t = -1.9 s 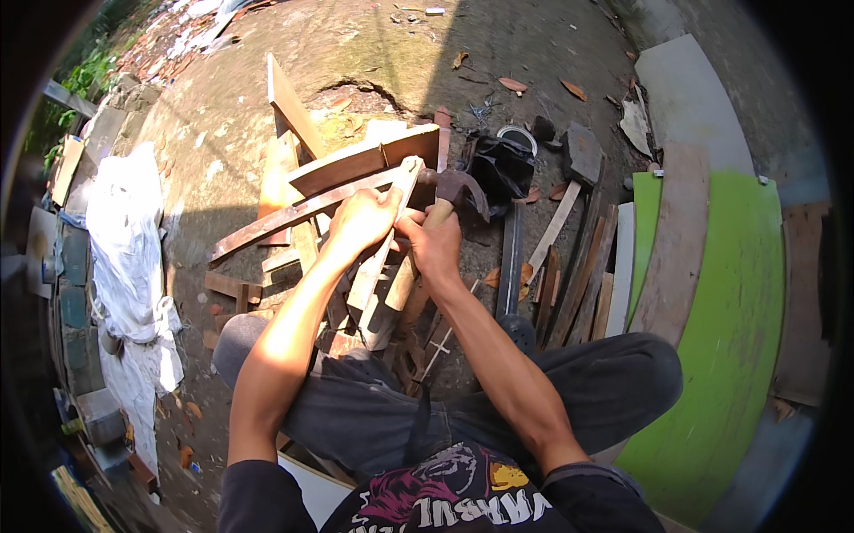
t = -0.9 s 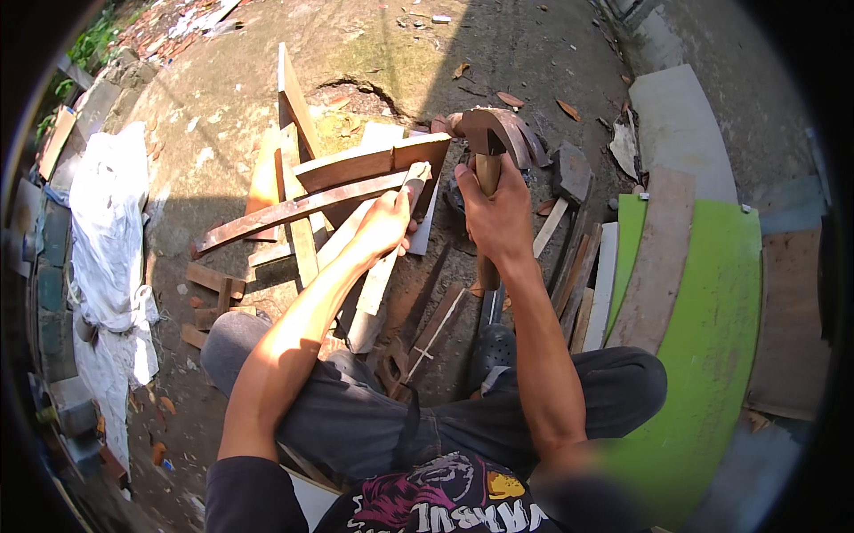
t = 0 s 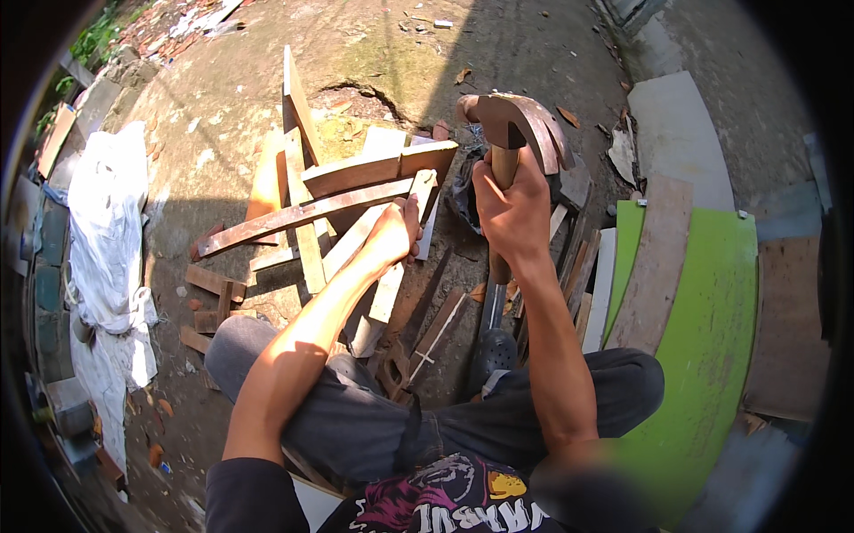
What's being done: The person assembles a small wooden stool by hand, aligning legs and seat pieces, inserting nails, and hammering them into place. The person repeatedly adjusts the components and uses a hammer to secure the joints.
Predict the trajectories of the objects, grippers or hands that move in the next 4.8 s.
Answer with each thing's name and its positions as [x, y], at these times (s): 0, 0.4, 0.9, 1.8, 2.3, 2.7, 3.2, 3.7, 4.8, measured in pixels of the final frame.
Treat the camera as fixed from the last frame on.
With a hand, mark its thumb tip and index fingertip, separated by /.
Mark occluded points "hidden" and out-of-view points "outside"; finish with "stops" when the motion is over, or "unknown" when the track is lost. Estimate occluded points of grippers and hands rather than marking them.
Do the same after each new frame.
claw hammer with wooden handle: [504, 173] [488, 181] [500, 176] [489, 179] [504, 172] [477, 184] [484, 177] [500, 174] [467, 204]
right hand: [478, 166]/[490, 163] [468, 187]/[475, 184] [473, 174]/[482, 172] [468, 180]/[475, 174] [480, 170]/[486, 167] [463, 192]/[470, 189] [465, 182]/[472, 178] [475, 176]/[484, 173] [454, 215]/[460, 211]

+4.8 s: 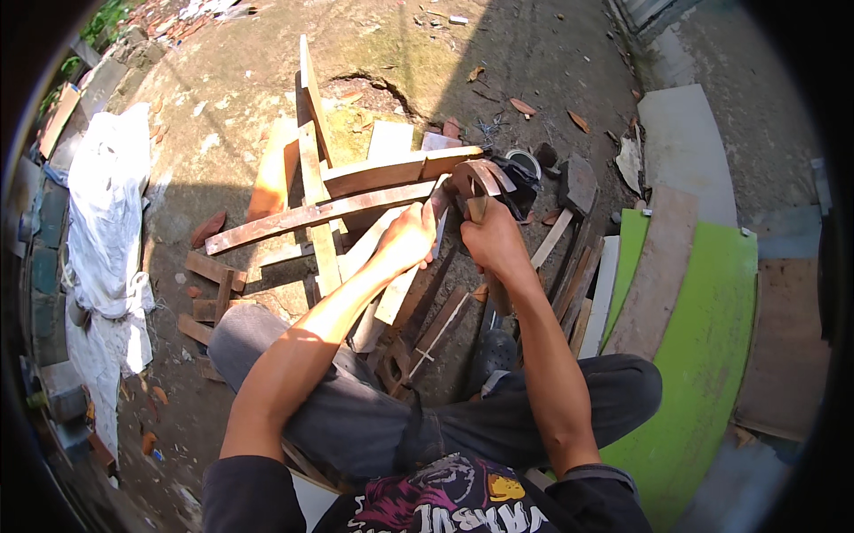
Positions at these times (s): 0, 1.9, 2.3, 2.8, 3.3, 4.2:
claw hammer with wooden handle: [479, 212] [437, 291] [451, 293] stops
partly assembled wooden stool: [360, 211] [388, 206] [402, 210] [384, 205] stops
left hand: [432, 200]/[431, 226] [429, 204]/[415, 206] [415, 196]/[404, 156] [381, 198]/[378, 147] [386, 201]/[388, 141] [388, 199]/[384, 144]
right hand: [464, 220]/[470, 216] [431, 302]/[441, 294] [433, 215]/[467, 187] [430, 201]/[435, 162] [424, 206]/[445, 162] [430, 197]/[446, 168]

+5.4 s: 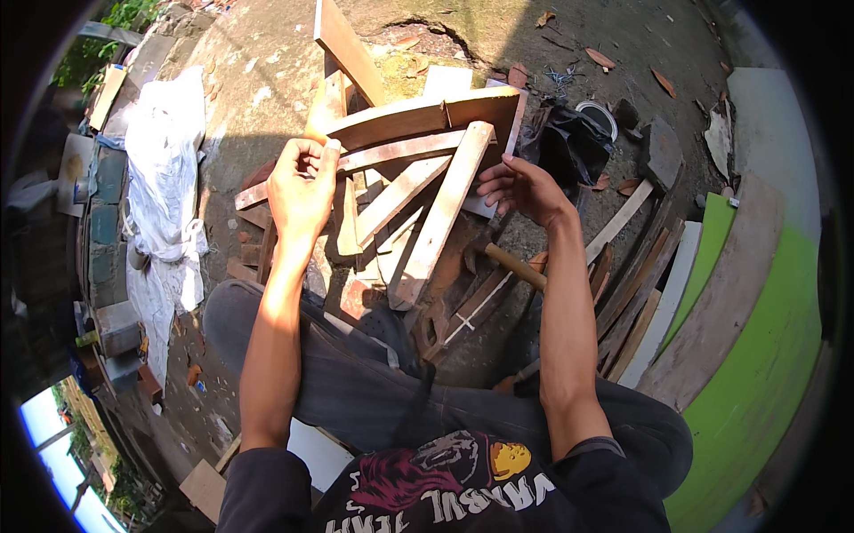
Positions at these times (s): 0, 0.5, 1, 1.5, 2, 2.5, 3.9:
partly assembled wooden stool: [390, 171] [396, 170] [395, 171] [395, 167] [388, 166] [416, 159] [397, 162]
left hand: [336, 147]/[324, 158] [361, 176]/[351, 187] [368, 177]/[373, 180] [366, 176]/[367, 183] [355, 179]/[346, 182] [374, 170]/[340, 176] [419, 152]/[412, 132]
right hand: [503, 155]/[489, 178] [472, 178]/[452, 178] [473, 180]/[453, 178] [474, 181]/[451, 179] [464, 174]/[443, 174] [579, 172]/[577, 166] [556, 137]/[555, 135]

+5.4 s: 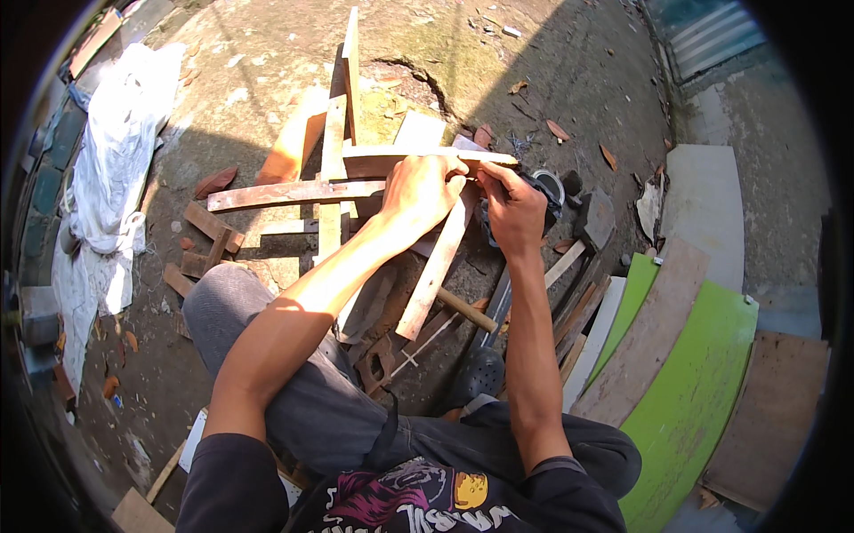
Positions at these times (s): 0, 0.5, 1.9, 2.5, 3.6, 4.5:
claw hammer with wooden handle: [458, 305] [458, 305] [568, 235] [572, 203] [563, 180] [550, 187]
left hand: [462, 182]/[459, 169] [465, 186]/[464, 172] [477, 182]/[471, 171] [473, 183]/[473, 172] stops
right hand: [485, 177]/[486, 162] [484, 176]/[485, 167] [566, 251]/[576, 247] [547, 212]/[543, 198] [527, 184]/[540, 167] [514, 194]/[529, 177]

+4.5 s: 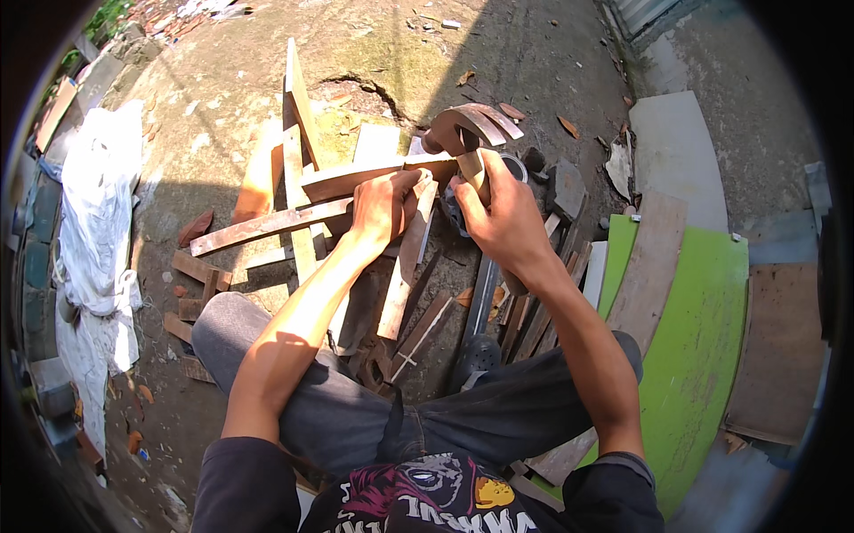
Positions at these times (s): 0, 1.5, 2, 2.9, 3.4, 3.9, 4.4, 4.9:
claw hammer with wooden handle: [475, 173] [484, 182] [487, 167] [508, 168] [478, 203] [473, 210] [501, 196] [484, 206]
left hand: [424, 187]/[426, 176] [416, 230]/[393, 194] [419, 231]/[406, 201] [423, 234]/[412, 206] [422, 234]/[409, 208] [418, 238]/[410, 201] [424, 235]/[414, 194] [429, 232]/[420, 197]
right hand: [456, 185]/[469, 165] [476, 188]/[487, 173] [468, 171]/[478, 155] [480, 165]/[490, 140] [460, 206]/[473, 190] [460, 218]/[471, 208] [489, 196]/[495, 189] [471, 204]/[482, 199]

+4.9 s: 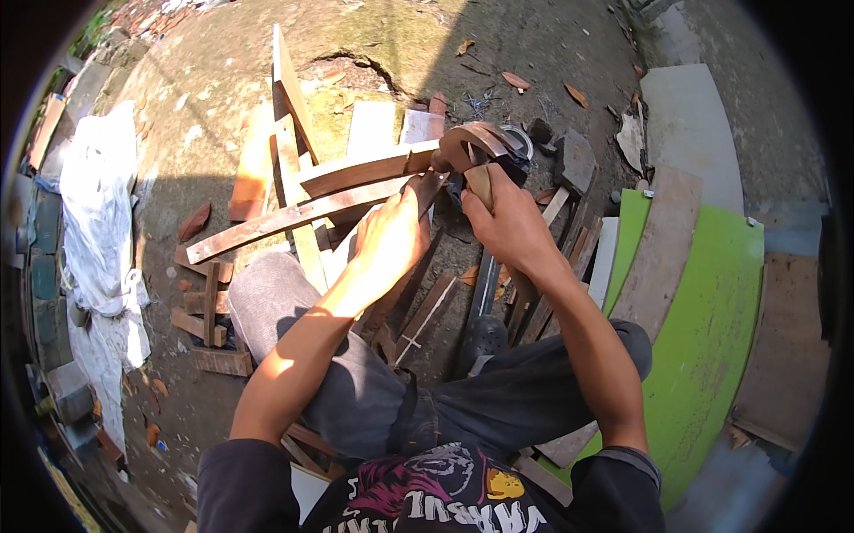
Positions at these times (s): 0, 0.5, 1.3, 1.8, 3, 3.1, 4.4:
claw hammer with wooden handle: [482, 189] [498, 176] [513, 176] [516, 192] [512, 168] [511, 168] hidden
left hand: [424, 219]/[413, 181] [422, 223]/[407, 192] [421, 222]/[410, 185] [424, 226]/[409, 192] [436, 222]/[423, 178] [434, 222]/[421, 182] [343, 210]/[297, 186]
right hand: [465, 191]/[478, 184] [478, 179]/[487, 173] [490, 175]/[499, 175] [484, 183]/[493, 169] [496, 168]/[500, 170] [494, 169]/[497, 170] [446, 217]/[415, 223]

